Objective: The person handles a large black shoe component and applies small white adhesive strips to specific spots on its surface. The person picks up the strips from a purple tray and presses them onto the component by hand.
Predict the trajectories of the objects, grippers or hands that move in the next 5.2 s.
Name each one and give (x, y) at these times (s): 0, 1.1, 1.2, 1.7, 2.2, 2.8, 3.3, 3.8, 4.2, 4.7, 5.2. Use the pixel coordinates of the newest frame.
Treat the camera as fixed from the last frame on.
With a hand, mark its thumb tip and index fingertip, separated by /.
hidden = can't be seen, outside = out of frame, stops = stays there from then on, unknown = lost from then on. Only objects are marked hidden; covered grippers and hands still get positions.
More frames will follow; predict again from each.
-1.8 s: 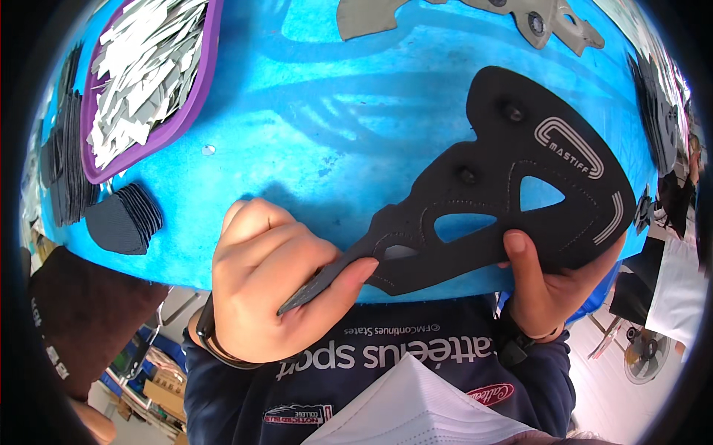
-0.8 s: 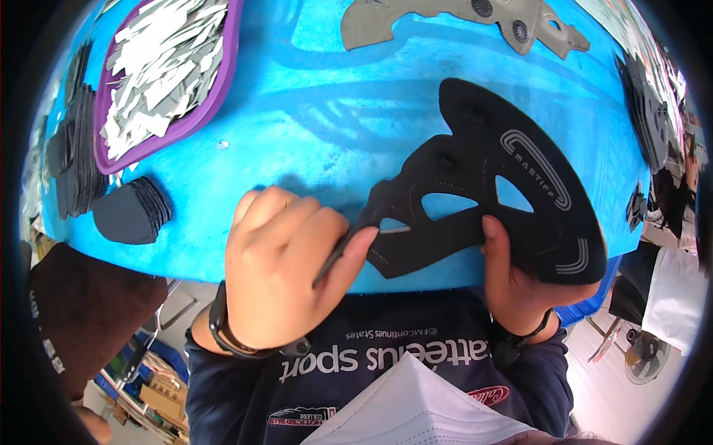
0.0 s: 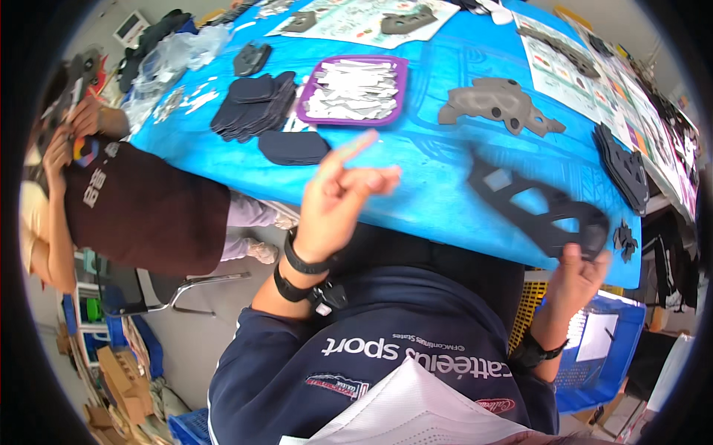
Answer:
black shoe panel with triangular cutouts: (540, 207) (631, 207) (628, 213) (461, 254) (498, 263) (590, 189) (626, 249) (627, 246) (624, 259) (617, 258) (610, 254)
left hand: (375, 177)/(366, 131) (234, 182)/(244, 184) (235, 183)/(248, 189) (281, 197)/(289, 199) (285, 197)/(291, 193) (242, 107)/(240, 96) (229, 107)/(199, 97) (214, 268)/(213, 264) (258, 112)/(259, 89) (181, 171)/(160, 162) (201, 264)/(198, 259)
right hand: (572, 250)/(589, 241) (619, 276)/(632, 264) (612, 275)/(631, 264) (510, 280)/(521, 257) (530, 285)/(551, 251) (588, 244)/(599, 220) (614, 290)/(627, 270) (613, 273)/(622, 249) (611, 282)/(625, 254) (607, 283)/(618, 258) (602, 278)/(616, 250)

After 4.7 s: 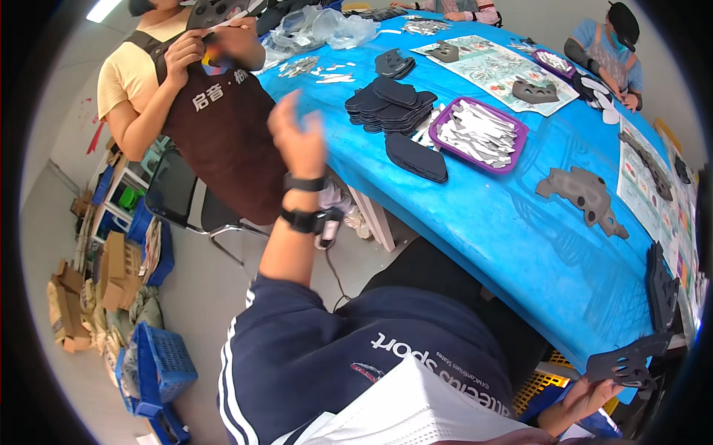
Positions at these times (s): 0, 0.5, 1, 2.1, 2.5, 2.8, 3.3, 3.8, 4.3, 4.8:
black shoe panel with triangular cutouts: (626, 363) (622, 356) (624, 364) (613, 352) (635, 329) (651, 310) (652, 318) (644, 271) (631, 279) (630, 273)
left hand: (313, 125)/(299, 107) (268, 215)/(267, 209) (381, 104)/(385, 80) (296, 177)/(295, 175) (396, 140)/(402, 127) (415, 414)/(471, 429) (530, 139)/(530, 139) (495, 130)/(499, 125) (481, 131)/(488, 122) (478, 134)/(479, 130)

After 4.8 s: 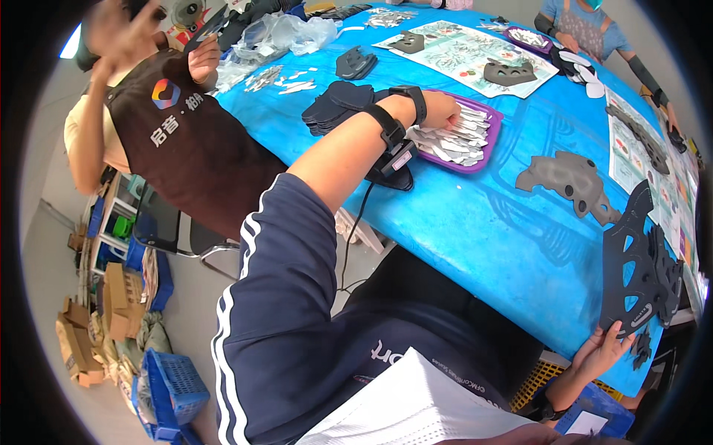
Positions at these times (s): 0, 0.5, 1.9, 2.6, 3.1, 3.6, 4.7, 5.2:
black shoe panel with triangular cutouts: (629, 265) (629, 261) (615, 265) (538, 235) (521, 204) (519, 209) (512, 225) (527, 247)
narrow white adhesive strip: hidden (540, 112) (522, 276) (518, 272) stops
left hand: (448, 128)/(449, 123) (522, 127)/(541, 104) (514, 311)/(538, 285) (501, 224)/(499, 221) (499, 213)/(501, 200) (493, 218)/(496, 210) (486, 229)/(487, 230) (486, 238)/(485, 233)
right hand: (619, 327)/(629, 320) (620, 323)/(630, 317) (608, 320)/(619, 318) (564, 288)/(580, 272) unknown

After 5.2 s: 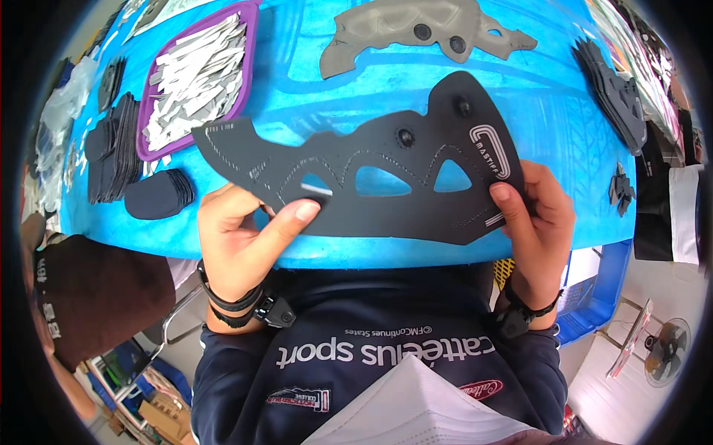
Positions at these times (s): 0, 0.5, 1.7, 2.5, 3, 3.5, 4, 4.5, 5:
black shoe panel with triangular cutouts: (384, 176) (384, 200) (377, 200) (374, 195) (393, 192) (427, 236) (436, 246) (411, 200) (643, 270)
narrow white adhesive strip: (389, 204) (389, 204) (389, 204) (374, 213) (395, 212) (425, 241) (418, 236) hidden hidden
left hand: (307, 207)/(301, 200) (321, 224)/(324, 205) (311, 214)/(312, 200) (315, 208)/(317, 190) (320, 217)/(325, 192) (336, 309)/(337, 270) (349, 317)/(331, 276) (296, 306)/(283, 201) (161, 204)/(141, 137)
right hand: (492, 187)/(496, 174) (481, 188)/(496, 198) (467, 209)/(488, 206) (463, 205)/(488, 204) (502, 214)/(518, 199) (494, 277)/(500, 235) (446, 306)/(465, 275) (484, 288)/(464, 236) (631, 289)/(640, 319)

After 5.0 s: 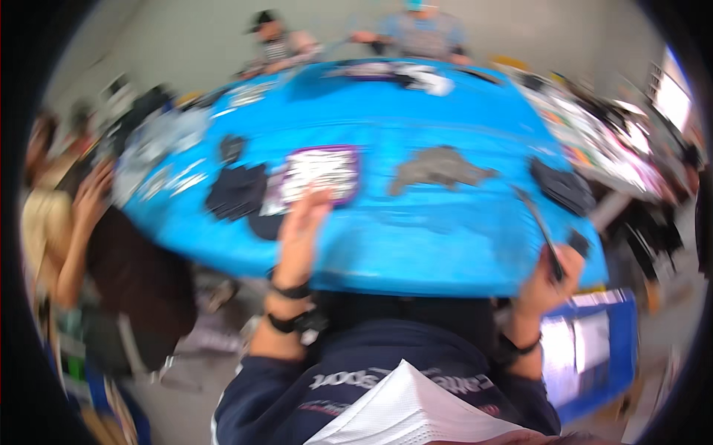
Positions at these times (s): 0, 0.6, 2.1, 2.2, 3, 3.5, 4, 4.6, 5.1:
black shoe panel with triangular cutouts: (543, 234) (421, 235) stops
oblong black fabric patch with white backing: (265, 225) (265, 225) (375, 271) (386, 273) (422, 257) (420, 254) (420, 255) (423, 247) (418, 243)
left hand: (322, 208)/(316, 183) (279, 214)/(265, 184) (371, 306)/(345, 243) (383, 309)/(363, 247) (390, 271)/(399, 245) (387, 266)/(396, 241) (385, 267)/(396, 242) (392, 261)/(402, 237) (387, 281)/(409, 238)
right hand: (540, 245)/(552, 251) (461, 271)/(477, 215) (445, 299)/(458, 251) (446, 304)/(459, 261) (455, 280)/(456, 257) (451, 279)/(454, 257) (451, 276)/(453, 254) (439, 277)/(447, 251) (429, 278)/(429, 245)

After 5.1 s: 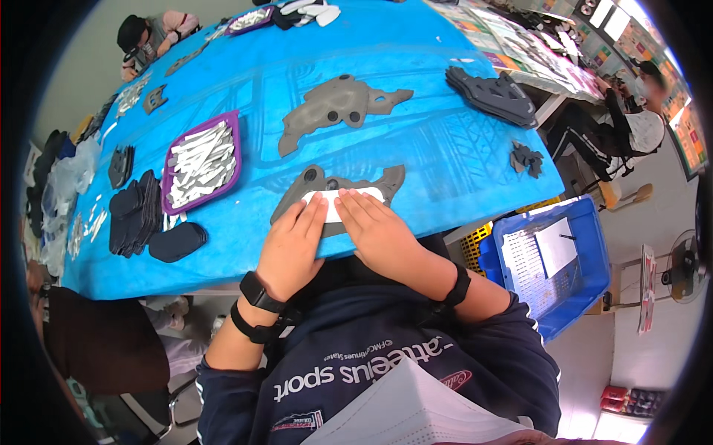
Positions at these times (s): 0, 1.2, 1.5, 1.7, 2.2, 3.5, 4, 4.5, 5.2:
black shoe panel with triangular cutouts: (338, 191) (315, 198) (322, 204) (483, 74) (497, 94) stops
solid black shoe panel with gray backing: (329, 106) (329, 106) (329, 106) (329, 106) (339, 101) (321, 129) (359, 168) (332, 264) (370, 248)
left hand: (314, 256)/(321, 202) (276, 241)/(269, 221) (262, 239)/(253, 211) (259, 223)/(226, 172) (329, 137)/(312, 99) (273, 192)/(270, 127) (319, 257)/(301, 212) (311, 289)/(305, 273) (336, 300)/(336, 266)
right hand: (361, 238)/(348, 201) (403, 181)/(389, 151) (391, 191)/(389, 159) (524, 95)/(529, 88) (517, 91)/(548, 81) (394, 90)/(390, 68) (352, 254)/(346, 226) (380, 266)/(369, 240) (353, 284)/(344, 272)

